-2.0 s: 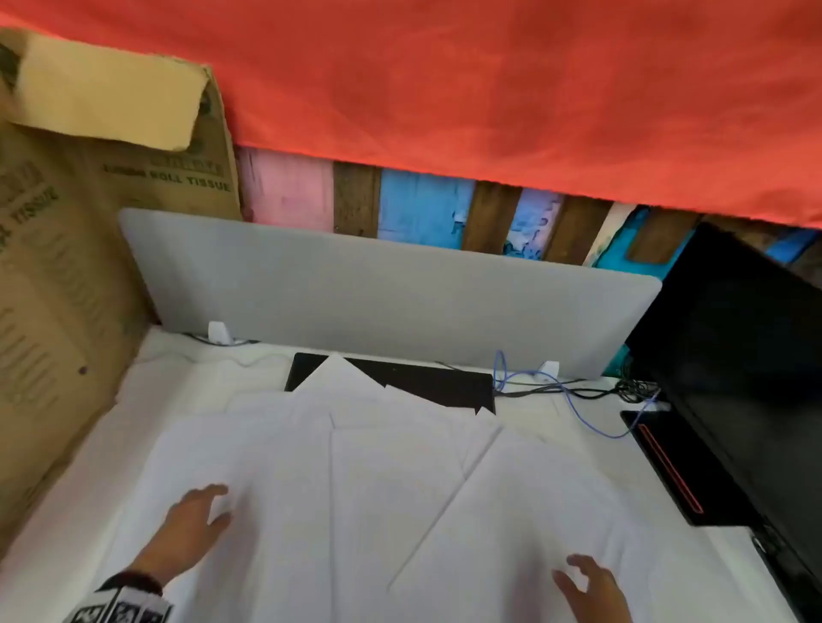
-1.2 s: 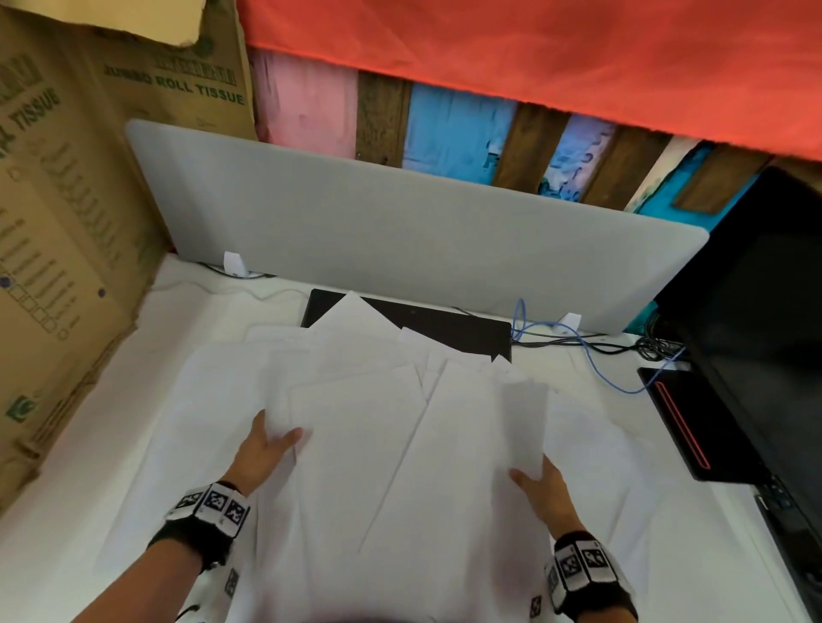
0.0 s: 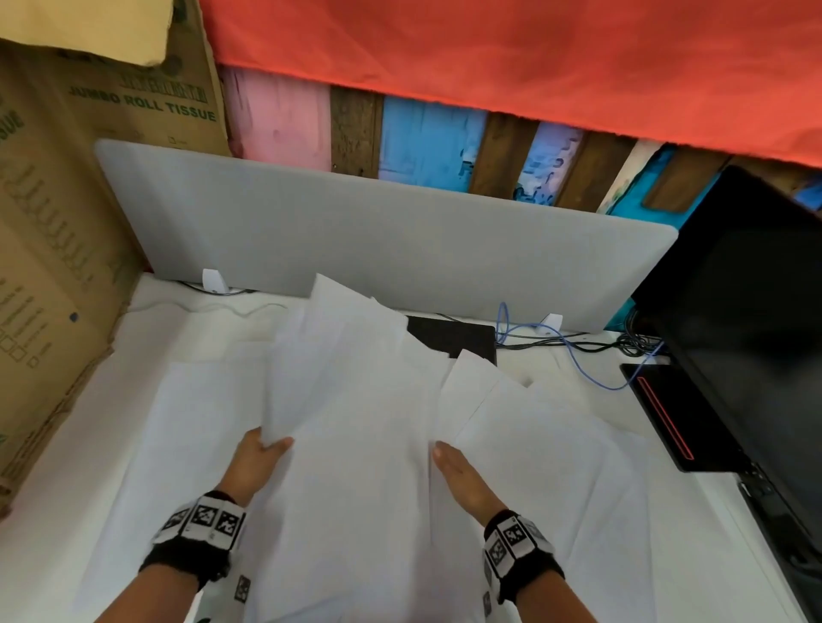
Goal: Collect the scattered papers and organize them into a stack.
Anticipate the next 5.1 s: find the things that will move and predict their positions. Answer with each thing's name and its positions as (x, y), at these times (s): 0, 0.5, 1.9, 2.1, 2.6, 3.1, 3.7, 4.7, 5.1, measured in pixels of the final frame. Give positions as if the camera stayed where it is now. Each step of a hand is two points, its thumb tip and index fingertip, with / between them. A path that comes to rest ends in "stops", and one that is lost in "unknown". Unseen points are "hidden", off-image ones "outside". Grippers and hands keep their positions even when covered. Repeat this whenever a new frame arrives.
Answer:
stack of white paper: (353, 450) (346, 358) (399, 335) (401, 368) (403, 377) (400, 378) (401, 383) (345, 395) (344, 416)
bunch of white sheets: (533, 456) (533, 456) hidden hidden hidden hidden hidden (519, 472) (513, 466)
left hand: (288, 440)/(285, 439) (289, 373)/(283, 357) (341, 332)/(342, 295) (347, 345)/(344, 309) (337, 286)/(351, 299) (359, 365)/(358, 346) (327, 289)/(341, 282) (304, 437)/(300, 424) (304, 456)/(302, 450)
right hand: (431, 435)/(436, 434) (415, 388)/(412, 380) (462, 353)/(494, 294) (457, 372)/(462, 330) (487, 307)/(478, 321) (441, 381)/(451, 365) (492, 307)/(493, 336) (545, 487)/(610, 505) (542, 482)/(587, 487)

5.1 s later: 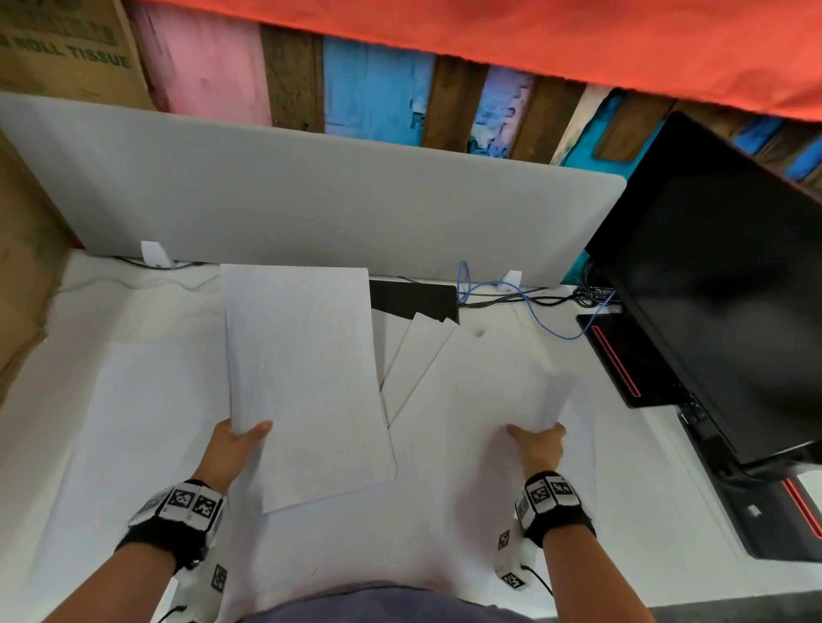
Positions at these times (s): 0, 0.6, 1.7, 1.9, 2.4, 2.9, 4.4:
stack of white paper: (308, 383) (301, 391) (328, 367) (331, 372) (392, 269) (388, 279) (384, 329)
bunch of white sheets: (478, 417) (442, 373) (374, 341) (358, 352) hidden hidden hidden
left hand: (268, 425)/(267, 420) (264, 430)/(264, 428) (264, 384)/(272, 379) (240, 340)/(255, 349) (285, 338)/(277, 273) (298, 339)/(290, 304) (317, 323)/(298, 296)
right hand: (504, 429)/(545, 429) (483, 399)/(487, 399) (406, 359)/(414, 348) (406, 365)/(414, 352) (438, 323)/(459, 323) (430, 333)/(453, 329) (422, 338)/(431, 320)

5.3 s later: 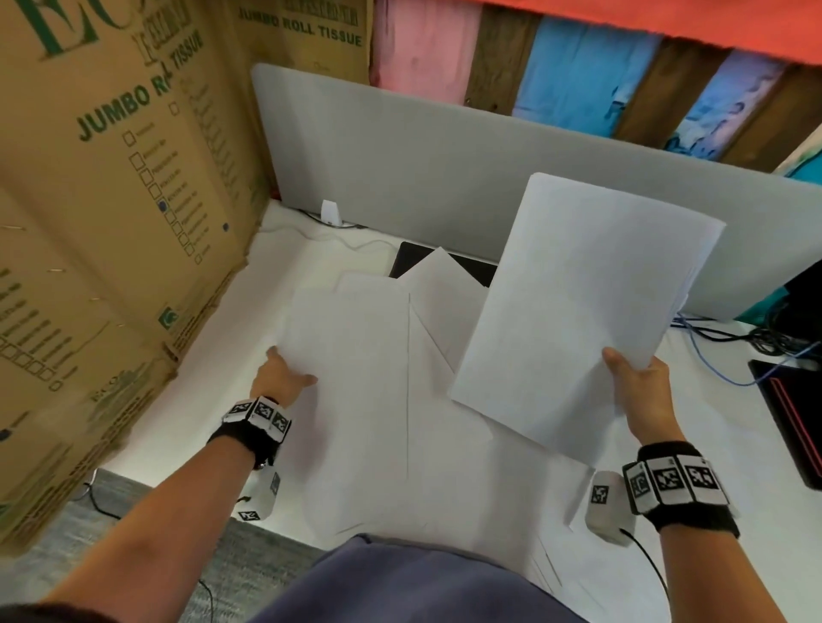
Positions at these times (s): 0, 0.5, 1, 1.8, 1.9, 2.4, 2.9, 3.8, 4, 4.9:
stack of white paper: (578, 319) (581, 326) (596, 329) (595, 352) (589, 354) (620, 348) (545, 309) (559, 306) (568, 318) (536, 325)
bunch of white sheets: (347, 392) (394, 402) (440, 385) (436, 333) (433, 345) (467, 268) hidden hidden hidden hidden
left hand: (316, 378)/(274, 352) (365, 386)/(350, 368) (392, 376)/(388, 364) (378, 346)/(376, 336) (374, 344)/(374, 333) (390, 294)/(391, 288) (482, 325)/(477, 302) (511, 255)/(491, 250) (499, 201)/(500, 214) (489, 337)/(484, 312)
right hand: (607, 349)/(607, 346) (608, 356)/(610, 351) (630, 361)/(633, 356) (646, 377)/(646, 375) (644, 379)/(645, 377) (631, 362)/(631, 353) (660, 309)/(621, 311) (624, 295)/(641, 286) (742, 244)/(663, 278) (565, 358)/(580, 339)

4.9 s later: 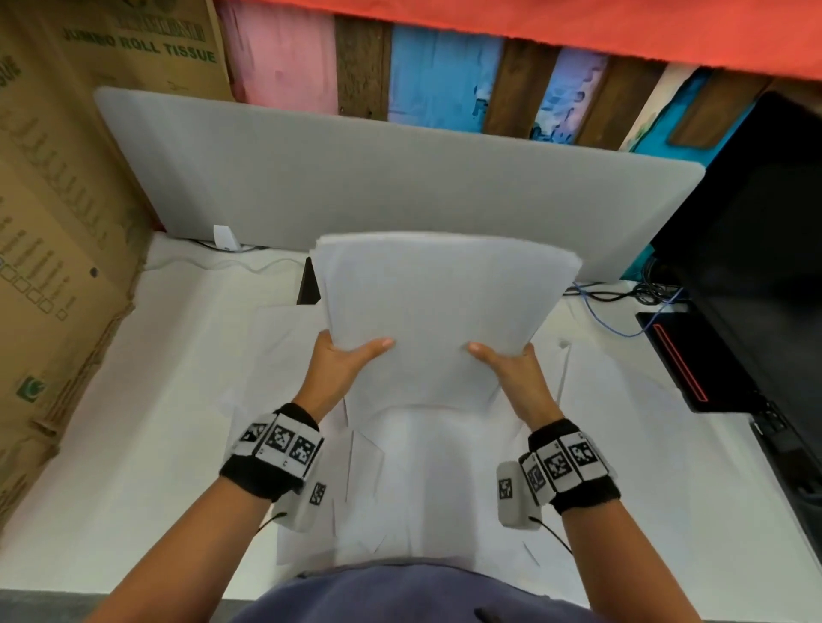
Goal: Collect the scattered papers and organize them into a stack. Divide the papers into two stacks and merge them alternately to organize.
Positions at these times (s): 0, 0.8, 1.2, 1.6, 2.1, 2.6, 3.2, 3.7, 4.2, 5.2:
stack of white paper: (434, 321) (415, 337) (400, 374) (396, 367) (375, 368) (375, 374) (373, 365) (426, 350) (440, 255) (445, 322)
bunch of white sheets: (623, 443) (623, 443) (613, 449) (563, 431) (541, 413) (545, 379) (700, 251) (448, 324) hidden hidden
left hand: (390, 342)/(381, 318) (367, 374)/(365, 352) (356, 409)/(353, 393) (353, 405)/(349, 388) (336, 405)/(334, 393) (334, 410)/(332, 399) (333, 402)/(330, 390) (329, 385)/(342, 382) (382, 311)/(382, 283) (373, 218)/(373, 226)
right hand: (467, 347)/(478, 326) (540, 374)/(556, 367) (632, 463)/(700, 493) (584, 442)/(615, 441) (587, 424)/(641, 402) (559, 413)/(573, 412) (709, 342)/(726, 342) (503, 352)/(512, 344) (502, 313)/(511, 311) (544, 248)/(524, 245)

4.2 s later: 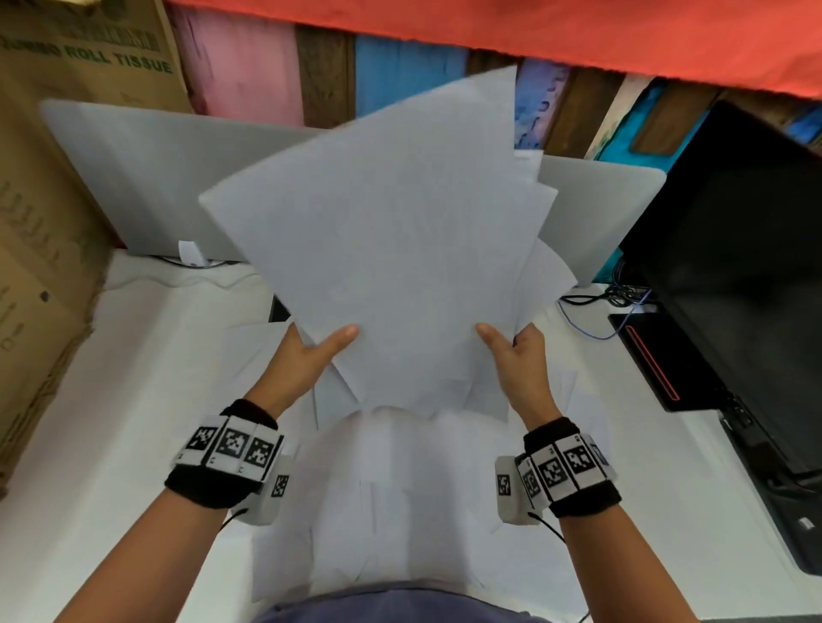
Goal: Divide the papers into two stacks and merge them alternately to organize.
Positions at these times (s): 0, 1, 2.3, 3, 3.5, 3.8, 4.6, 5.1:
stack of white paper: (411, 270) (417, 340) (403, 352) (415, 345) (463, 324) (519, 342) (524, 361) (524, 367)
bunch of white sheets: hidden hidden hidden (271, 397) (271, 397) (306, 395) (366, 374) (387, 379)
left hand: (354, 329)/(352, 300) (338, 237)/(338, 245) (314, 324)/(328, 321) (362, 355)/(352, 343) (345, 390)/(334, 369) (273, 402)/(232, 378) (353, 423)/(346, 414) (389, 419)/(387, 409)
right hand: (476, 325)/(485, 323) (512, 262)/(493, 259) (466, 345)/(474, 322) (441, 370)/(452, 347) (492, 360)/(494, 352) (547, 370)/(547, 367) (553, 383)/(556, 380) (554, 390)/(557, 387)

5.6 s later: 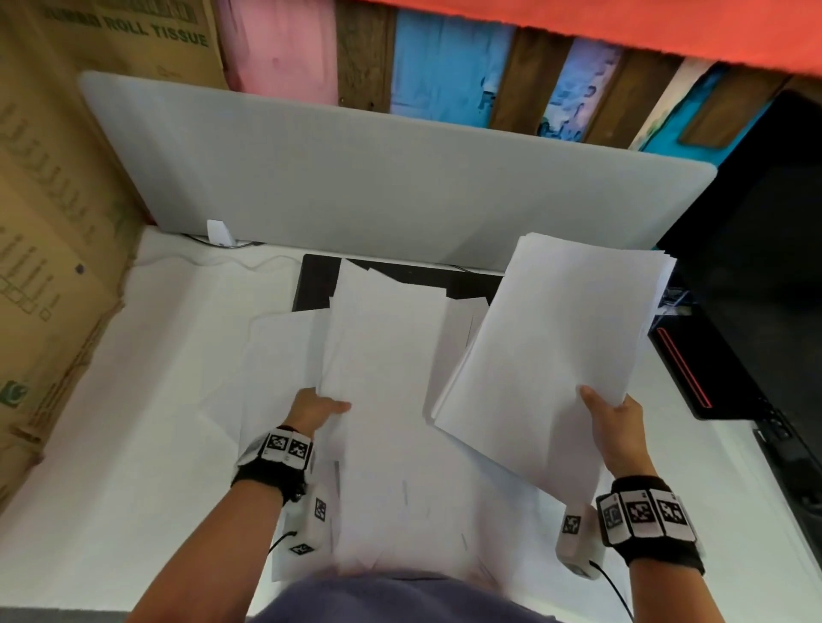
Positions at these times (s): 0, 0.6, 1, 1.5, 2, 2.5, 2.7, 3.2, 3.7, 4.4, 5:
stack of white paper: (555, 362) (565, 365) (552, 350) (456, 298) (462, 301) (469, 335) (470, 344) (441, 332) (470, 255) (412, 324) (341, 390)
bunch of white sheets: (388, 379) (359, 295) (304, 226) (469, 279) hidden hidden hidden hidden hidden hidden hidden
left hand: (352, 404)/(339, 399) (285, 351)/(281, 344) (261, 311)/(259, 311) (394, 339)/(388, 318) (409, 336)/(387, 302) (384, 211)/(391, 212) (391, 233)/(376, 199) (405, 364)/(397, 341) (408, 350)/(391, 322) (356, 368)/(353, 352) (295, 433)/(292, 428)
right hand: (582, 388)/(583, 386) (608, 388)/(607, 381) (599, 373)/(598, 366) (532, 335)/(526, 334) (501, 344)/(511, 323) (602, 223)/(564, 238) (585, 263)/(577, 241) (468, 380)/(474, 364) (493, 341)/(504, 327) (465, 344)/(471, 326) (455, 408)/(479, 400)

